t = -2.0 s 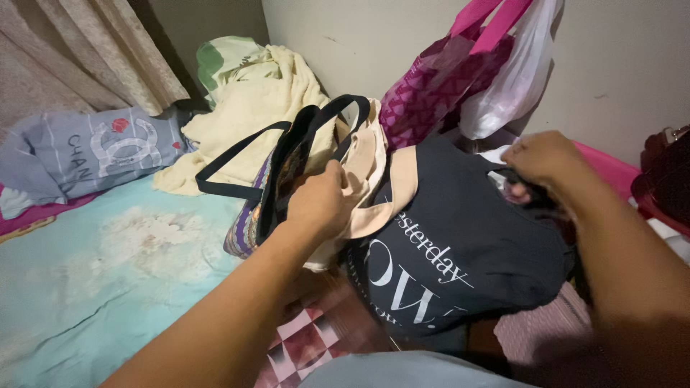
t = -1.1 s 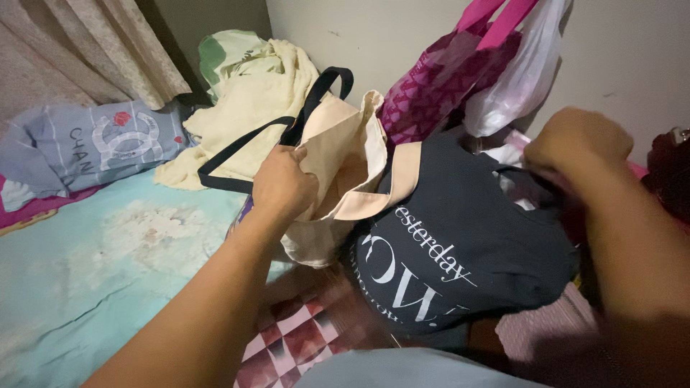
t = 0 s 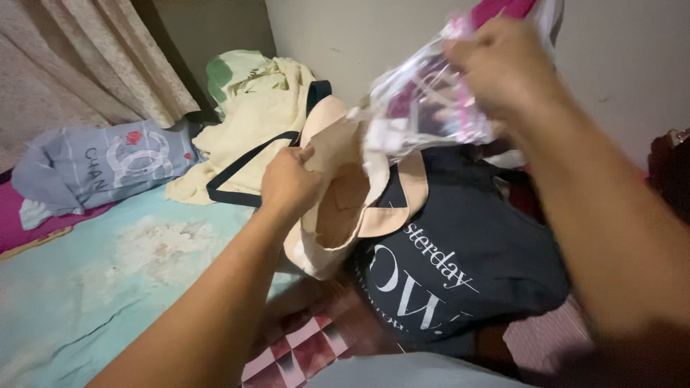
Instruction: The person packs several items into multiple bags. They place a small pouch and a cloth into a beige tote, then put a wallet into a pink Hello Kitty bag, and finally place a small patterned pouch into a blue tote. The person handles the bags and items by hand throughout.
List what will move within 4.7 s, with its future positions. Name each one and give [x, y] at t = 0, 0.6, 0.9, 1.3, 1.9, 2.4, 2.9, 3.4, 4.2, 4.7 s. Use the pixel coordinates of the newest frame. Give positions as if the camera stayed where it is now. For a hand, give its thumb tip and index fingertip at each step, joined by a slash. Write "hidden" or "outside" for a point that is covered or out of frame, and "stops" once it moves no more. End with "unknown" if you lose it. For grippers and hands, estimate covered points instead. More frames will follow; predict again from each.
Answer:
beige canvas tote bag: [340, 194] [331, 198] [332, 193] [340, 191] [361, 190] [361, 183] [363, 180] [361, 182] [360, 193] [350, 195]
clear zip pouch with white charger: [426, 99] [369, 152] [344, 205] [346, 223] hidden hidden hidden hidden hidden [341, 218]
dark "yesterday NOW" tote bag: [458, 253] [458, 253] [458, 253] [458, 253] [453, 257] [464, 267] [465, 267] [466, 267] [451, 259] [444, 254]
left hand: [315, 175]/[307, 148] [303, 171]/[302, 139] [311, 171]/[319, 131] [310, 170]/[308, 137] [364, 186]/[346, 161] [368, 198]/[365, 163] [370, 200]/[368, 165] [369, 203]/[366, 167] [359, 191]/[349, 160] [341, 184]/[340, 153]
right hand: [453, 49]/[458, 63] [392, 118]/[389, 93] [356, 175]/[341, 154] [360, 194]/[364, 177] [449, 175]/[480, 160] [427, 200]/[451, 195] [428, 201]/[450, 199] [431, 199]/[452, 197] [434, 171]/[455, 190] [445, 165]/[461, 194]

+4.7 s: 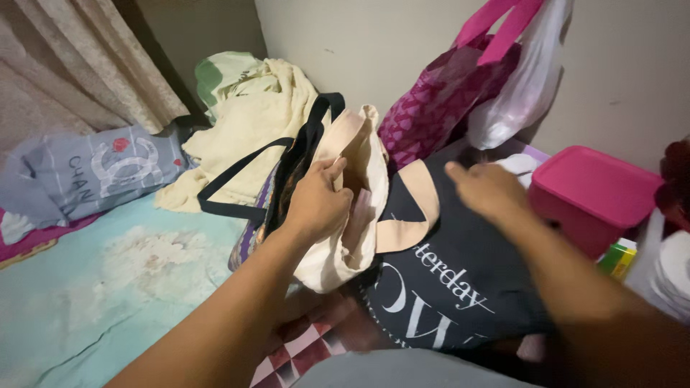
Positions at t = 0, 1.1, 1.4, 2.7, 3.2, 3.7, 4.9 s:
beige canvas tote bag: [354, 203] [336, 199] [334, 198] [325, 206] [323, 193] [326, 203] [348, 196]
dark "yesterday NOW" tote bag: [458, 264] [411, 259] stops
left hand: [344, 192]/[341, 159] [298, 189]/[299, 158] [293, 191]/[295, 156] [289, 169]/[289, 151] [268, 200]/[275, 161] [278, 196]/[285, 160] [338, 210]/[350, 181]
right hand: [449, 167]/[466, 196] [474, 156]/[516, 140] [481, 156]/[525, 140] [316, 180]/[315, 175] [340, 211]/[328, 204] [314, 189]/[310, 188] [364, 157]/[353, 159]

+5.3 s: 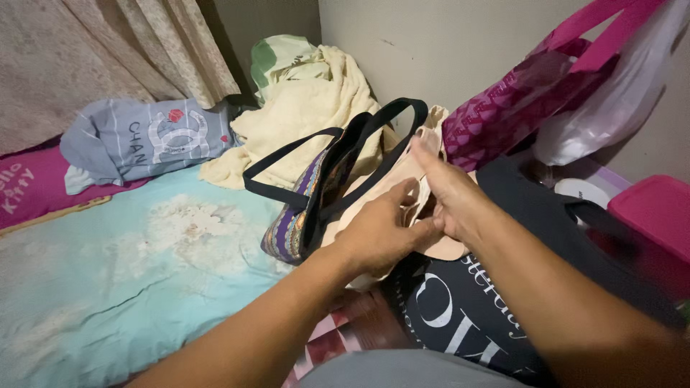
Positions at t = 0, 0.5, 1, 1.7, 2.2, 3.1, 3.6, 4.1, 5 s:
beige canvas tote bag: [401, 194] [401, 195] [405, 192] [387, 206] [393, 197] [452, 65] [413, 1] [318, 58] [315, 161]
patterned tote bag with black straps: [313, 199] [313, 199] [313, 199] [326, 181] [327, 177] [315, 174] [310, 159] [297, 169] [272, 167]
left hand: [438, 227]/[409, 180] [424, 223]/[406, 209] [418, 222]/[410, 211] [358, 185]/[363, 181] [321, 219]/[328, 207] [288, 198]/[296, 176] [315, 222]/[285, 167] [307, 205]/[274, 158] [277, 192]/[267, 153]
right hand: [419, 146]/[409, 168] [420, 174]/[413, 174] [424, 177]/[415, 171] [389, 185]/[386, 191] [408, 175]/[417, 178] outside/[478, 0] outside [332, 40]/[335, 52] [324, 158]/[330, 160]

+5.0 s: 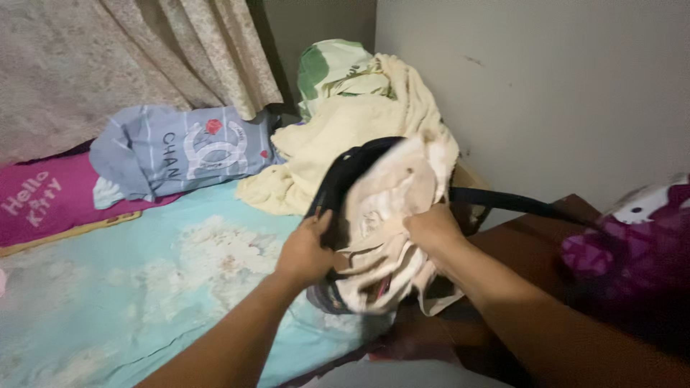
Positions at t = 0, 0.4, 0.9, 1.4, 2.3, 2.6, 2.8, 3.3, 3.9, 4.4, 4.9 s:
beige canvas tote bag: [390, 221] [389, 222] [389, 220] [396, 222] [406, 244] [407, 232] [408, 237] [401, 238] [390, 233] [400, 247] [402, 234]
patterned tote bag with black straps: [340, 232] [362, 245] [376, 250] [392, 253] [377, 253] [375, 249] [376, 251] [374, 252] [372, 249] [384, 259] [384, 254]
left hand: [341, 259]/[329, 205] [336, 258]/[336, 219] [336, 274]/[345, 231] [380, 262]/[354, 243] [380, 290]/[374, 294] [385, 281]/[358, 275] [380, 286]/[352, 268] [386, 286]/[369, 263] [375, 294]/[362, 261] [364, 311]/[365, 308] [356, 304]/[370, 288]
right hand: [406, 220]/[409, 219] [390, 214]/[385, 212] [377, 212]/[381, 224] [447, 260]/[477, 265] [388, 208]/[383, 208] [430, 210]/[451, 207] [422, 241]/[438, 250] [377, 203]/[377, 205] [411, 194]/[394, 183] [425, 235]/[403, 220] [403, 224]/[392, 199]

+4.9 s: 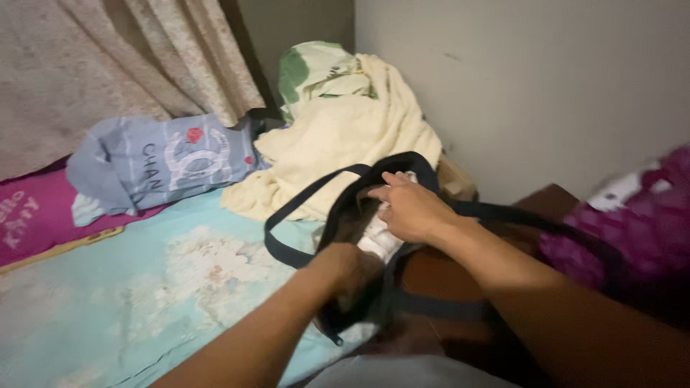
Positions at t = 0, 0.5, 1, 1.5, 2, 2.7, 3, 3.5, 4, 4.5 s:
beige canvas tote bag: [383, 226] [369, 237] stops
patterned tote bag with black straps: [367, 248] [348, 233] [348, 241] stops
left hand: [340, 299]/[354, 283] [422, 236]/[411, 210] [629, 325]/[587, 283] [687, 360]/[593, 315] [633, 315]/[642, 304] outside outside outside outside outside
right hand: [382, 216]/[371, 193] [472, 247]/[461, 233] outside outside outside outside outside outside outside outside

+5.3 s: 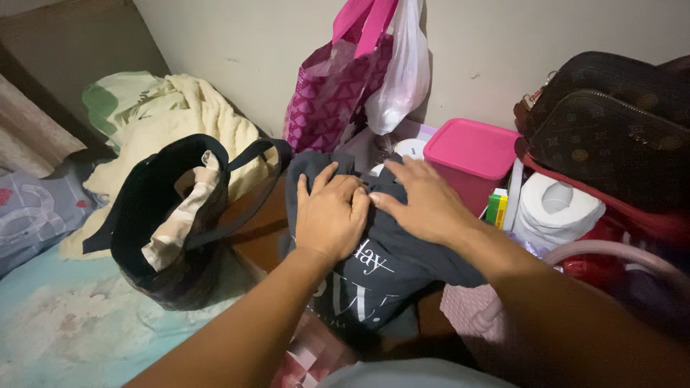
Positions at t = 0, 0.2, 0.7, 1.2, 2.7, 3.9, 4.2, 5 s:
pink Hello Kitty bag: [334, 95] [334, 95] [334, 95] [348, 82] [330, 100] [298, 140] [306, 150] [308, 151]
left hand: [361, 191]/[363, 193] [361, 193]/[363, 192] [364, 193]/[368, 188] [328, 89]/[318, 71] [288, 62]/[283, 69] [275, 132]/[252, 94] [268, 140]/[244, 95] [249, 144]/[227, 106]
right hand: [372, 197]/[384, 154] [379, 204]/[387, 181] [379, 204]/[386, 186] [395, 140]/[405, 133] outside [334, 46]/[332, 39] [288, 130]/[287, 123] [309, 168]/[290, 151]

